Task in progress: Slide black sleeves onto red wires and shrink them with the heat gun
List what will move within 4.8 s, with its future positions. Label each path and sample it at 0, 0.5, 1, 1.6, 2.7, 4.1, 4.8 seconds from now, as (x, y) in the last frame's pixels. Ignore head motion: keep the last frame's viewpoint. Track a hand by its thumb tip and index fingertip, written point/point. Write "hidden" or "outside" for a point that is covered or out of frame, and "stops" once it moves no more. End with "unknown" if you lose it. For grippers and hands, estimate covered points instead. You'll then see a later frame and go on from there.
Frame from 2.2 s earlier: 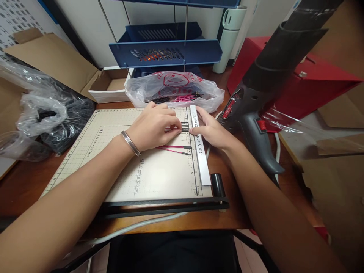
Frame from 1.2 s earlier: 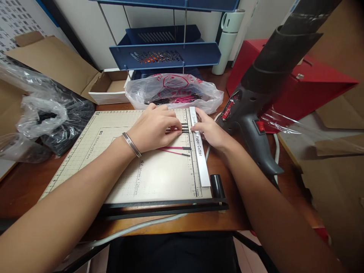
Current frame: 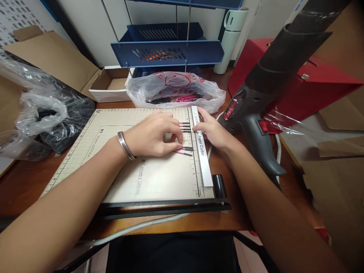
red wire with black sleeve: (182, 147) (179, 135) (180, 135) (180, 134) stops
left hand: (184, 145)/(179, 148) (177, 135)/(175, 138) (179, 133)/(176, 137) (179, 133)/(176, 136) (180, 132)/(178, 135) (181, 133)/(179, 135) (184, 145)/(179, 149)
right hand: (193, 128)/(187, 113) (191, 136)/(185, 111) (190, 136)/(184, 110) (190, 136)/(185, 110) (192, 132)/(185, 112) stops

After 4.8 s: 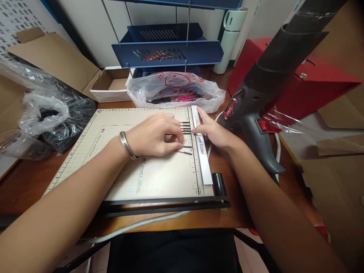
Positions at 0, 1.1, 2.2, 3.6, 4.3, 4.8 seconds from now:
red wire with black sleeve: (181, 147) (179, 138) (179, 139) (180, 137) (184, 136) (184, 136)
red wire with black sleeve: (181, 152) (181, 152) (181, 152) (181, 152) (181, 148) (180, 142)
left hand: (183, 145)/(179, 148) (179, 136)/(178, 139) (176, 136)/(176, 140) (180, 136)/(178, 138) (180, 145)/(177, 150) (180, 141)/(177, 144)
right hand: (192, 132)/(184, 113) (189, 140)/(183, 110) (189, 140)/(183, 109) (190, 131)/(183, 112) (191, 133)/(183, 112) (191, 142)/(182, 109)

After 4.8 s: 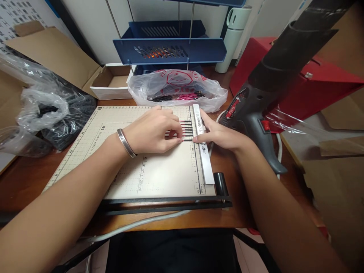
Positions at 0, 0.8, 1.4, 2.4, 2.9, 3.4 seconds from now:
dark gray heat gun: (267, 89) (267, 89) (267, 89) (265, 91) (283, 69) (267, 79)
left hand: (182, 139)/(178, 143) (183, 138)/(180, 141) (184, 138)/(179, 141) (164, 100)/(161, 111) stops
right hand: (193, 141)/(184, 108) (194, 133)/(186, 111) (193, 134)/(187, 112) (252, 140)/(269, 117) (321, 77)/(259, 80) (279, 90)/(235, 86)

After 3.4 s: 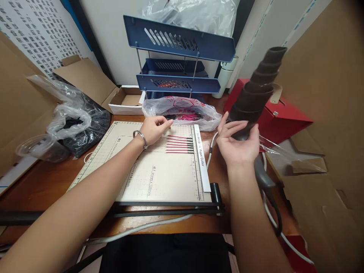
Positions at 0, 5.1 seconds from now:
dark gray heat gun: (249, 112) (262, 73)
left hand: (174, 121)/(169, 130) (173, 132)/(168, 118)
right hand: (257, 121)/(227, 114) (237, 86)/(237, 67)

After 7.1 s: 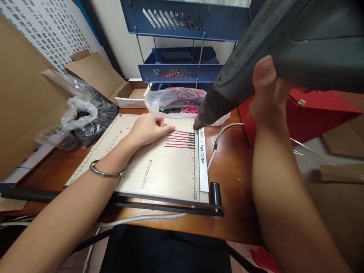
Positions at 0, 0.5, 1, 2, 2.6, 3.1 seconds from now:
dark gray heat gun: (279, 47) (280, 41) (276, 45) (267, 43) (276, 36) (277, 33)
left hand: (174, 127)/(158, 129) (175, 128)/(158, 131) (175, 134)/(155, 132) (175, 143)/(155, 138) (192, 170)/(184, 142) (189, 164)/(180, 137)
right hand: (263, 62)/(265, 29) (281, 58)/(266, 31) (267, 55)/(262, 24) (282, 45)/(245, 33) (296, 54)/(272, 20) (266, 54)/(264, 14)

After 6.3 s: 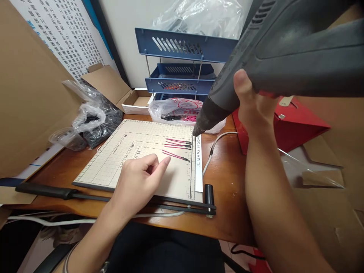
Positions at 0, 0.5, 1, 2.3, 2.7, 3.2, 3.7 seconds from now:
dark gray heat gun: (262, 53) (216, 69) (240, 99) (256, 114) (249, 120) stops
right hand: (233, 70)/(247, 52) (254, 69)/(216, 76) (259, 105)/(237, 92) (259, 134)/(237, 116) (188, 121)/(189, 129) (195, 144)/(193, 146) (198, 152)/(192, 145)

